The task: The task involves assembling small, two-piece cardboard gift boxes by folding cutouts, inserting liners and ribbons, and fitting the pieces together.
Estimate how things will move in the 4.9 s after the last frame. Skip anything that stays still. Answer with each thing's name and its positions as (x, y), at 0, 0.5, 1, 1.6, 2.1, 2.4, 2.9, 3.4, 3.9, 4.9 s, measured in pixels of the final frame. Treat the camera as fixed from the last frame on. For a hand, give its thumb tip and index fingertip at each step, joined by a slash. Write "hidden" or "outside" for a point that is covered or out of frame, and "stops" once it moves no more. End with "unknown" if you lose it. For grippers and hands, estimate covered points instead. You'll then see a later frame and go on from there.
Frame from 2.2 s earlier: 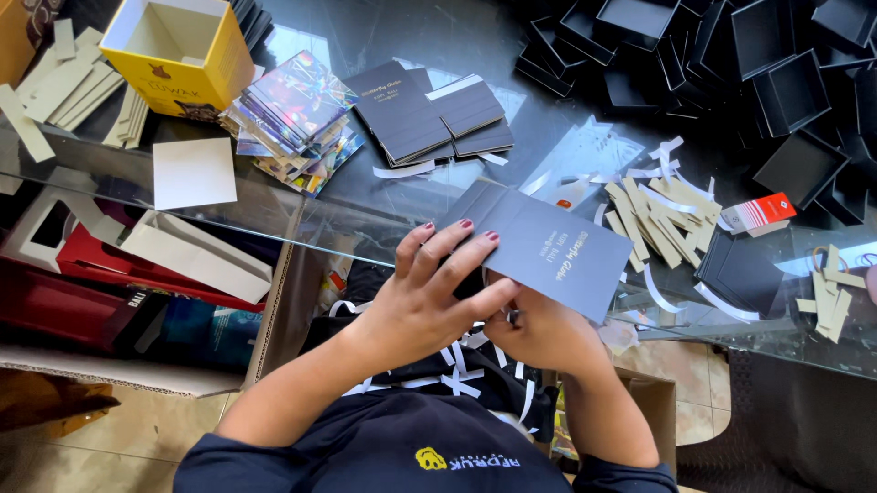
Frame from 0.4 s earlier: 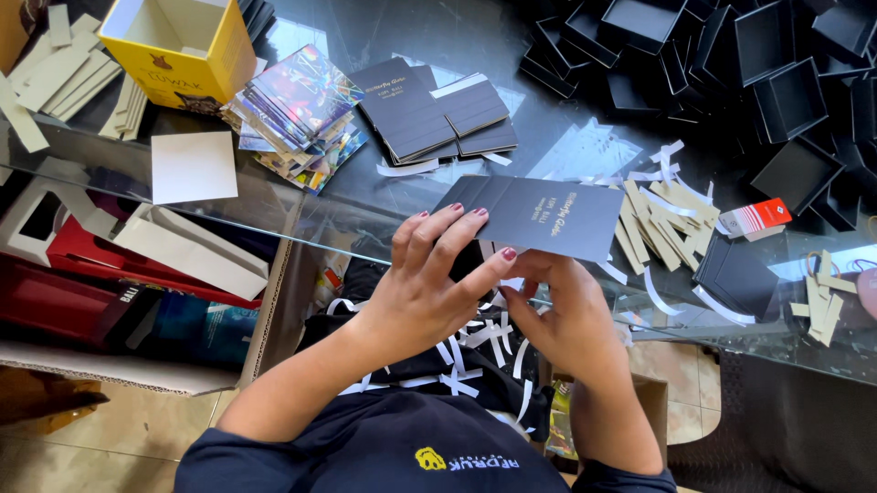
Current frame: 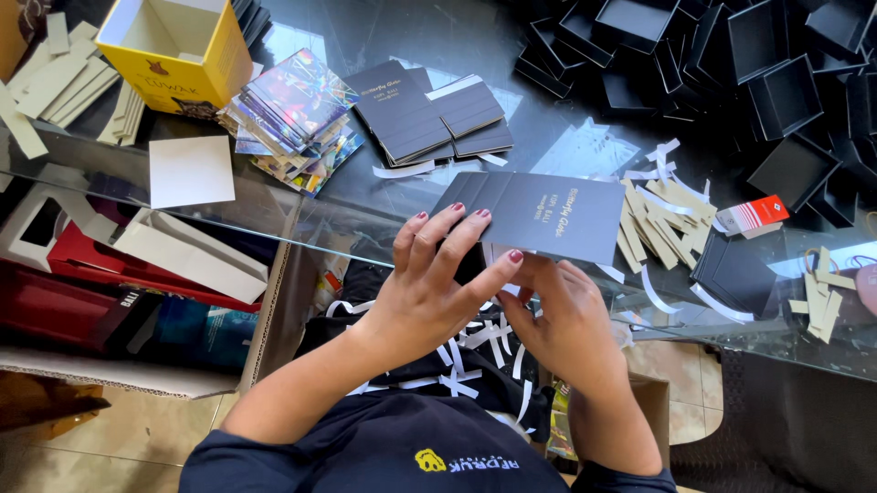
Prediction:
black box cutout with white inside: (518, 222) (524, 230) (460, 205) (505, 220) (497, 206) (465, 212) (483, 222) (490, 227) (495, 226) (502, 287)
left hand: (485, 276)/(521, 256) (486, 284)/(525, 269) (441, 273)/(452, 215) (470, 268)/(516, 257) (480, 259)/(504, 251) (454, 279)/(473, 232) (486, 300)/(452, 194) (496, 303)/(462, 198) (505, 281)/(466, 206) (487, 363)/(484, 353)
right hand: (502, 288)/(506, 268) (501, 296)/(515, 290) (569, 341)/(541, 341) (512, 271)/(507, 248) (502, 278)/(509, 250) (540, 266)/(546, 253) (502, 290)/(502, 281) (521, 288)/(521, 297) (528, 276)/(534, 271) (535, 329)/(524, 296)

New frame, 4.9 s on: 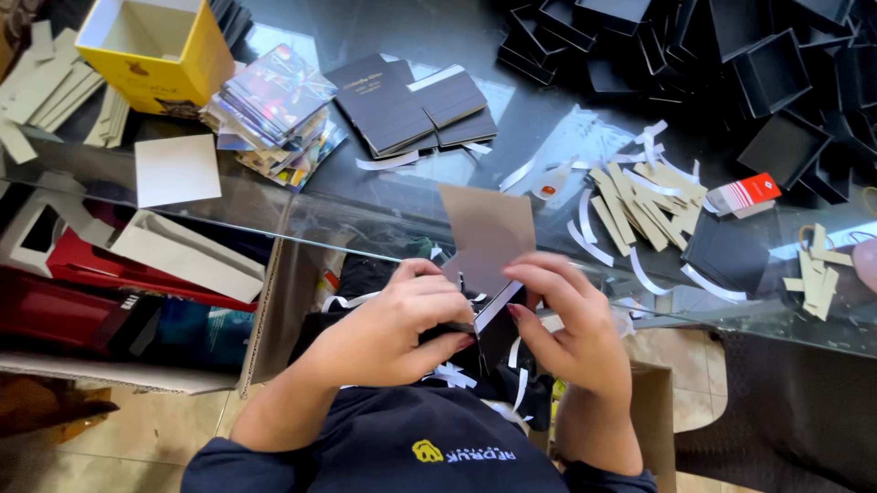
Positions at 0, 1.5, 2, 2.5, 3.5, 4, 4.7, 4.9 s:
black box cutout with white inside: (482, 267) (469, 213) (479, 217) (485, 210) (486, 222) stops
left hand: (470, 343)/(466, 333) (462, 294)/(474, 281) (446, 267)/(449, 230) (451, 266)/(451, 230) (448, 249)/(431, 199) (458, 272)/(457, 184) (459, 267)/(459, 201) (460, 266)/(458, 201)
right hand: (516, 308)/(504, 276) (470, 282)/(484, 241) (495, 276)/(502, 234) (506, 259)/(509, 235) (504, 247)/(516, 210) (508, 251)/(497, 222) (511, 245)/(494, 232) (519, 251)/(496, 234)

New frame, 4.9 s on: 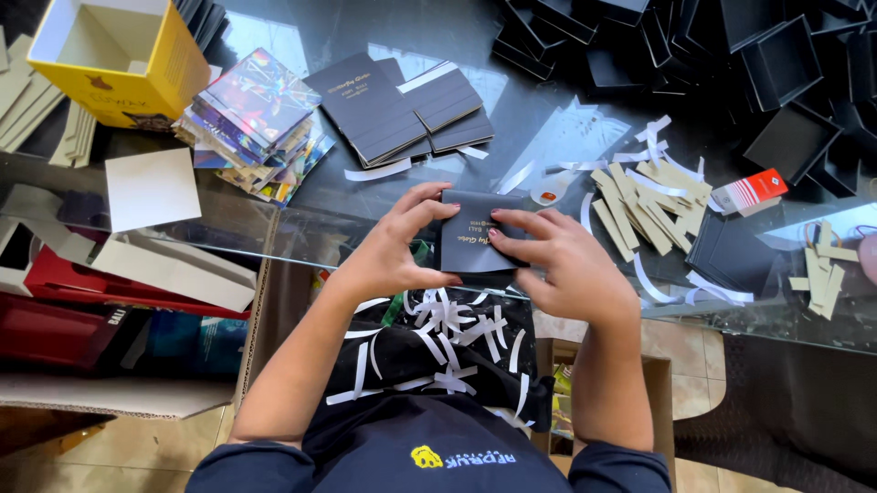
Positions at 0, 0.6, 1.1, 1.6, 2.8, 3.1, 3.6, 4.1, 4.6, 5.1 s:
black box cutout with white inside: (482, 234) (469, 243) (476, 239) (485, 261) (466, 273) (464, 271) (470, 294) (467, 298) (469, 294) (481, 288)
left hand: (460, 285)/(456, 216) (454, 290)/(452, 211) (459, 288)/(449, 198) (479, 378)/(463, 249) (434, 230)/(434, 230) (422, 249)/(414, 249) (438, 262)/(432, 264) (435, 266)/(431, 266) (427, 263)/(419, 267) (438, 247)/(454, 246)
right hand: (522, 267)/(496, 249) (452, 264)/(487, 207) (469, 277)/(501, 211) (492, 309)/(496, 270) (477, 242)/(471, 233) (496, 250)/(501, 239) (462, 247)/(455, 252) (455, 261)/(456, 262) (469, 244)/(465, 246) (494, 239)/(477, 225)

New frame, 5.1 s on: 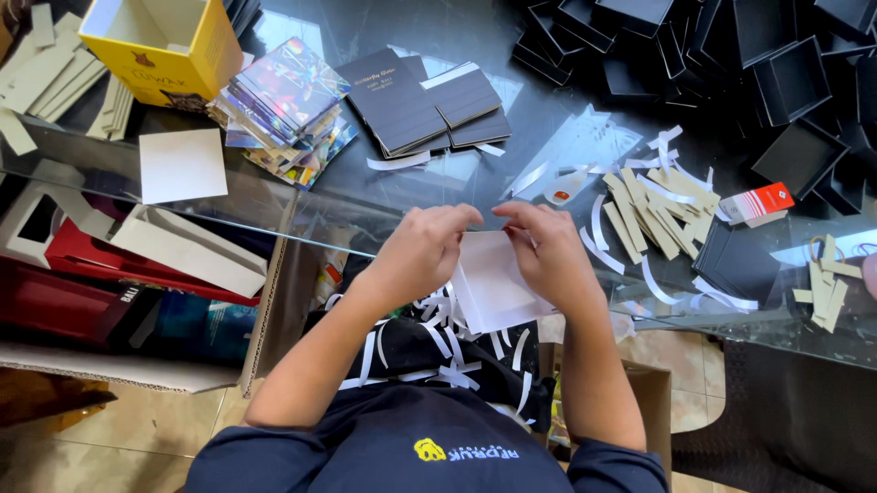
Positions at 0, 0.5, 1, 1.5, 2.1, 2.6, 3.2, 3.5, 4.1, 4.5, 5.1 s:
black box cutout with white inside: (496, 278) (502, 295) (486, 277) (494, 290) (492, 296) (487, 270) (474, 286) (470, 293) (502, 233) stops
small bunch of colorful cards with white backs: (290, 84) (290, 84) (290, 84) (290, 84) (290, 84) (290, 84) (290, 84) (290, 84) (269, 80) (276, 72) (279, 76)
left hand: (457, 235)/(472, 235) (476, 265)/(474, 260) (474, 264)/(460, 216) (455, 244)/(464, 245) (457, 264)/(458, 246) (438, 249)/(433, 251) (456, 243)/(456, 239) (458, 245)/(459, 247) (355, 118)/(275, 26) (357, 100)/(284, 12) (344, 105)/(289, 37)
right hand: (510, 232)/(495, 217) (500, 254)/(501, 254) (524, 240)/(512, 232) (496, 238)/(486, 236) (495, 239)/(488, 236) (523, 249)/(522, 234) (485, 246)/(480, 237) (485, 248)/(487, 251) (464, 309)/(454, 274) (406, 315)/(398, 306) (397, 290)/(392, 289)

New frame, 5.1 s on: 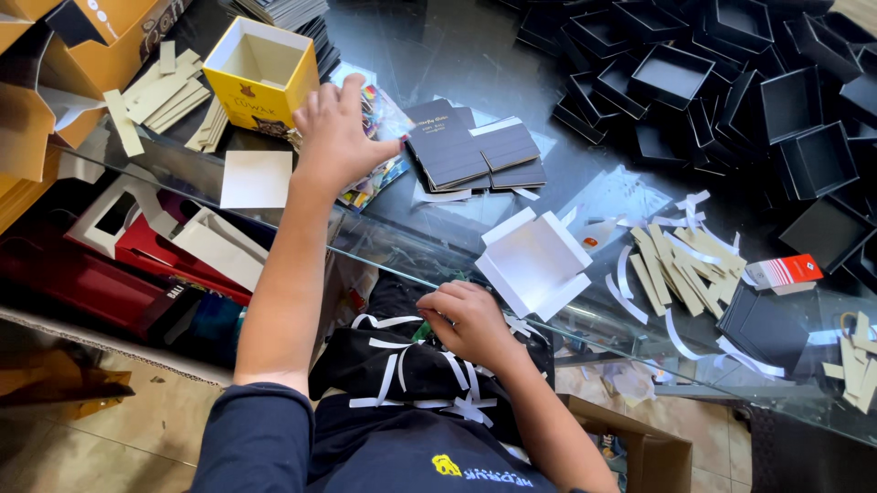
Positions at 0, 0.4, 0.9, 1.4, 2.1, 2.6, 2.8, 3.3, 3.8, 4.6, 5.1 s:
black box cutout with white inside: (534, 264) (534, 264) (534, 264) (534, 264) (534, 264) (534, 264) (530, 263) (532, 240) (509, 263) (505, 273) (512, 272)
square cardboard liner: hidden hidden (424, 245) (424, 247) (408, 225) (503, 271) (642, 257) (600, 259) (514, 265) (501, 275) (509, 274)
small bunch of colorful cards with white backs: (349, 114) (349, 119) (419, 233) (369, 137) (335, 113) stops
left hand: (400, 142)/(363, 84) (402, 138)/(356, 82) (414, 239)/(414, 226) (342, 116)/(357, 112) (385, 229)/(390, 235) (454, 263)/(458, 251) (550, 356)/(558, 297) (529, 302)/(528, 272) (457, 277)/(472, 265) (454, 276)/(475, 269) (458, 268)/(462, 245)
right hand: (425, 309)/(421, 308) (423, 311)/(419, 310) (430, 254)/(439, 220) (447, 243)/(443, 235) (430, 232)/(433, 208) (545, 284)/(539, 290) (677, 284)/(682, 279) (634, 268)/(646, 255) (544, 267)/(549, 258) (526, 280)/(528, 262) (653, 282)/(655, 276)

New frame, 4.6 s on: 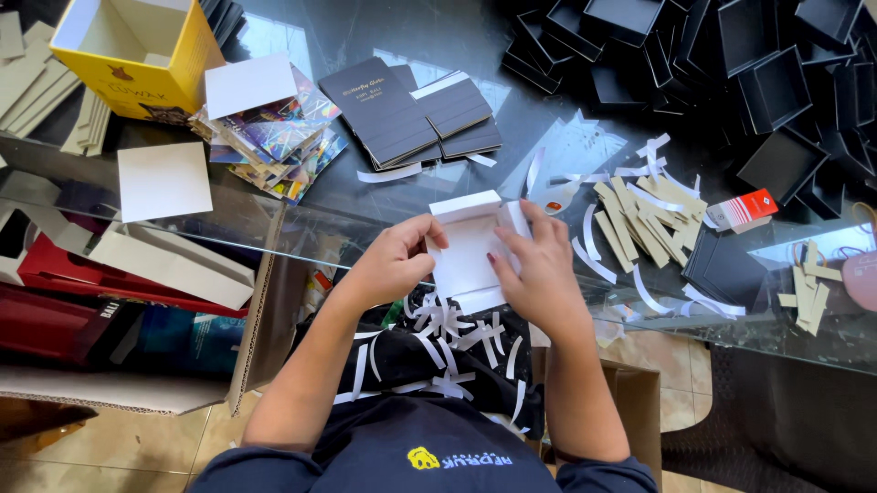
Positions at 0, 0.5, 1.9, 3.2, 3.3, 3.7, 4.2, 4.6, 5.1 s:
narrow cardboard strip: hidden (646, 241) (480, 284) hidden hidden hidden hidden hidden hidden
narrow cardboard strip: hidden hidden hidden (471, 204) (472, 202) (482, 201) (495, 219) (506, 234) (515, 239)
left hand: (420, 261)/(442, 250) (423, 254)/(424, 227) (446, 296)/(468, 279) (470, 311)/(477, 274) (469, 305)/(477, 274) (473, 305)/(471, 278) (463, 315)/(455, 279) (479, 319)/(445, 283) (479, 333)/(446, 287)
right hand: (497, 255)/(497, 235) (627, 240)/(629, 232) (500, 282)/(509, 290) (503, 222)/(496, 220) (498, 221)/(494, 221) (489, 213)/(496, 202) (500, 222)/(491, 193) (700, 252)/(711, 235) (808, 308)/(815, 312)

